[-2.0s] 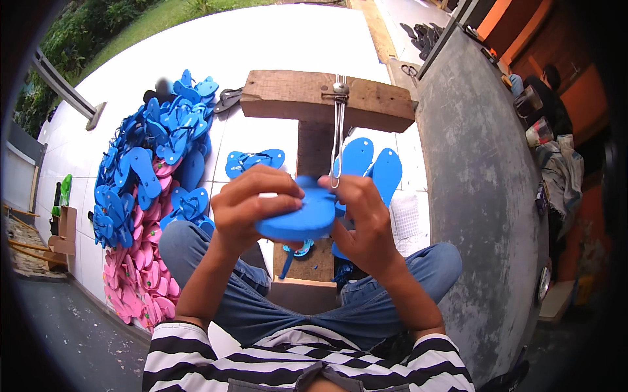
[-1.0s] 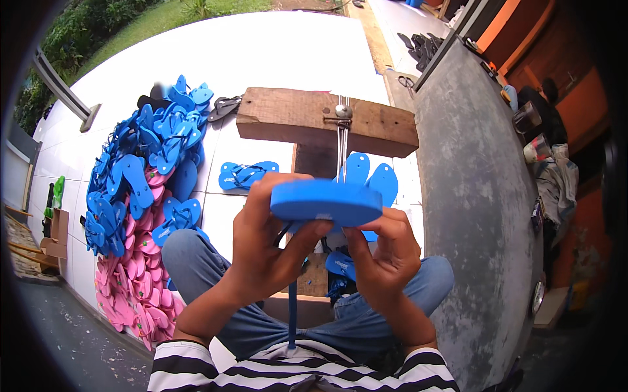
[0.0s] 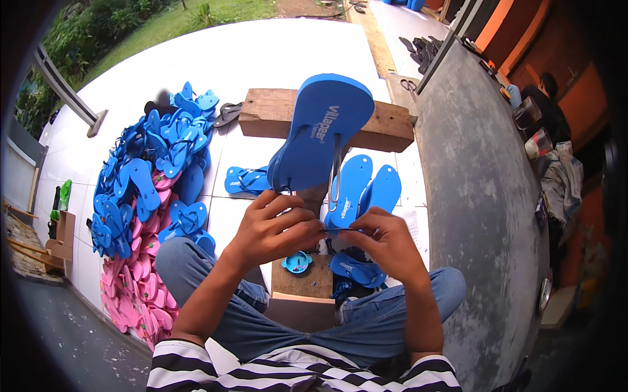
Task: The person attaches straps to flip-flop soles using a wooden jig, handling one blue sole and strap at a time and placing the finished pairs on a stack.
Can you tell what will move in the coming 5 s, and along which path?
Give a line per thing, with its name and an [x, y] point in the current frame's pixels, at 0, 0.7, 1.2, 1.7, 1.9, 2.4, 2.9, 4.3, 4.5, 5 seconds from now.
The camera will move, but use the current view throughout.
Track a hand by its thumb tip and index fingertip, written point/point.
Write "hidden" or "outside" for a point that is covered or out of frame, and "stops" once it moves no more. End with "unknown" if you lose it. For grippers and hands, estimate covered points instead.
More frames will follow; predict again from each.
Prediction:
blue flip-flop with strap: [320, 132] [325, 136] [327, 133] [320, 168] [321, 173] [321, 155] [321, 170] [311, 283] [311, 279] [293, 251]
left hand: [316, 231]/[315, 228] [296, 232]/[298, 205] [333, 113]/[321, 103] [317, 157]/[313, 141] [320, 153]/[313, 140] [329, 139]/[317, 116] [324, 168]/[313, 136] [309, 291]/[305, 282] [311, 287]/[308, 271] [273, 219]/[263, 208]
right hand: [344, 230]/[347, 231] [369, 200]/[348, 226] [347, 182]/[340, 205] [359, 166]/[338, 136] [360, 163]/[342, 137] [343, 202]/[334, 201] [355, 195]/[357, 188] [326, 269]/[319, 251] [322, 268]/[318, 248] [316, 251]/[311, 228]

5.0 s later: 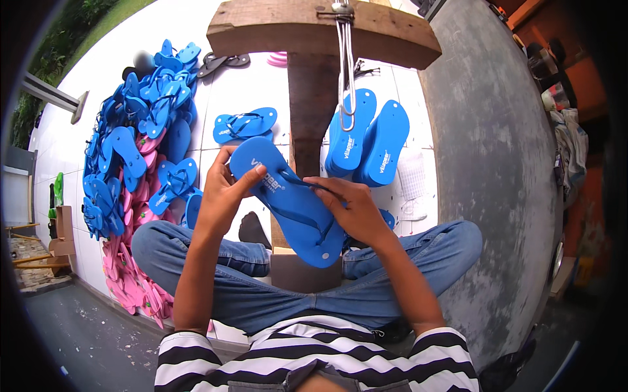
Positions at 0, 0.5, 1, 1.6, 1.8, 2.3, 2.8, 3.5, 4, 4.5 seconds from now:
blue flip-flop with strap: [289, 201] [306, 202] [294, 190] [311, 192] [258, 171] [246, 156] [253, 164] [277, 182] [261, 158] [256, 161]
blue flip-flop with strap: [361, 221] [361, 221] [361, 221] [350, 235] [333, 215] [290, 214] [284, 186] [268, 167] [259, 143] [260, 152]
left hand: [263, 164]/[251, 153] [269, 204]/[270, 181] [259, 215]/[260, 197] [305, 226]/[312, 212] [252, 202]/[281, 193] [245, 187]/[264, 181] [258, 184]/[278, 178] [287, 198]/[289, 186] [256, 154]/[233, 169] [308, 170]/[308, 165]
right hand: [317, 199]/[310, 171] [352, 181]/[345, 172] [375, 249]/[385, 210] [358, 257]/[366, 214] [356, 255]/[370, 208] [330, 267]/[338, 206] [295, 229]/[320, 181] [285, 221]/[299, 168] [315, 188]/[320, 178] [328, 162]/[353, 139]

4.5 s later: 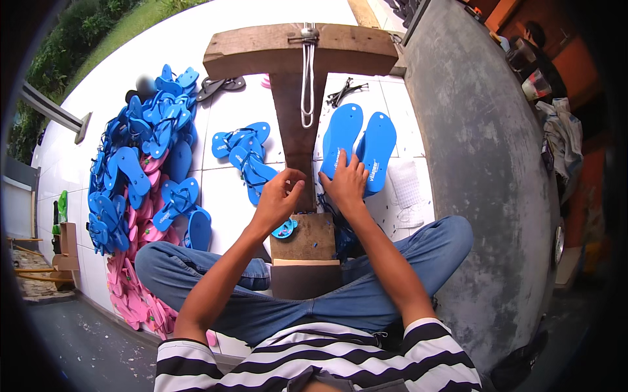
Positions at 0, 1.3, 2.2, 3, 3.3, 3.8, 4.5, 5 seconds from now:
blue flip-flop sole: [341, 138] [308, 154] [297, 62] stops
blue flip-flop sole: [376, 150] [376, 150] [376, 150] [347, 197] [328, 195] [333, 186] [327, 96] [327, 96]
left hand: [302, 182]/[301, 177] [315, 172]/[283, 141] [281, 117]/[256, 76] [329, 195]/[322, 164] [307, 200]/[303, 171] [308, 166]/[290, 126] [289, 135]/[271, 114] [289, 244]/[288, 215]
right hand: [322, 175]/[344, 152] [320, 172]/[335, 141] [357, 121]/[370, 127] [328, 229]/[370, 190] [338, 197]/[364, 160] [331, 173]/[351, 130] [322, 148]/[336, 131] [310, 236]/[313, 231]

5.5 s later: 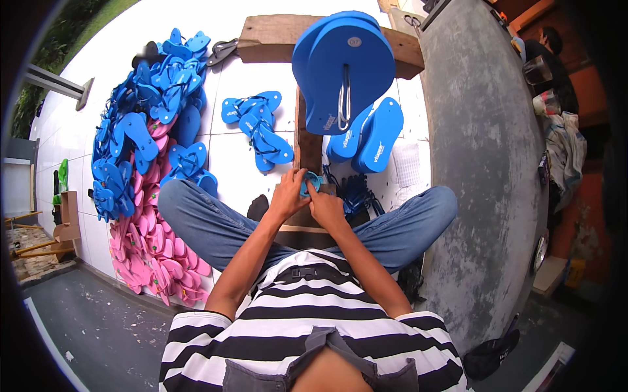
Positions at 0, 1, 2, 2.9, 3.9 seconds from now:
small turquoise bowl: [308, 183] [299, 195] stops
blue flip-flop strap: hidden hidden [346, 186] [326, 197] [359, 213]
left hand: [309, 197]/[304, 169] [279, 93]/[275, 70] [305, 175]/[301, 165] [311, 209]/[314, 185] [336, 223]/[338, 224]
right hand: [312, 201]/[308, 180] [342, 127]/[338, 87] [346, 200]/[352, 198] [334, 197]/[335, 185] [380, 166]/[355, 174]

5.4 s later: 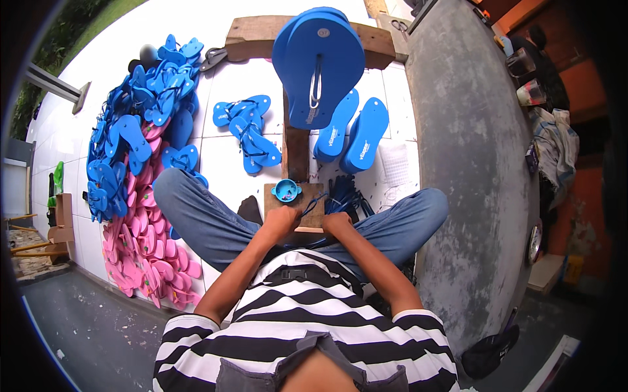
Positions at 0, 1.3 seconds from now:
blue flip-flop strap: [312, 206] [338, 156]
left hand: [298, 221]/[296, 218] [336, 194]/[336, 167]
right hand: [329, 232]/[332, 227] [342, 121]/[333, 114]

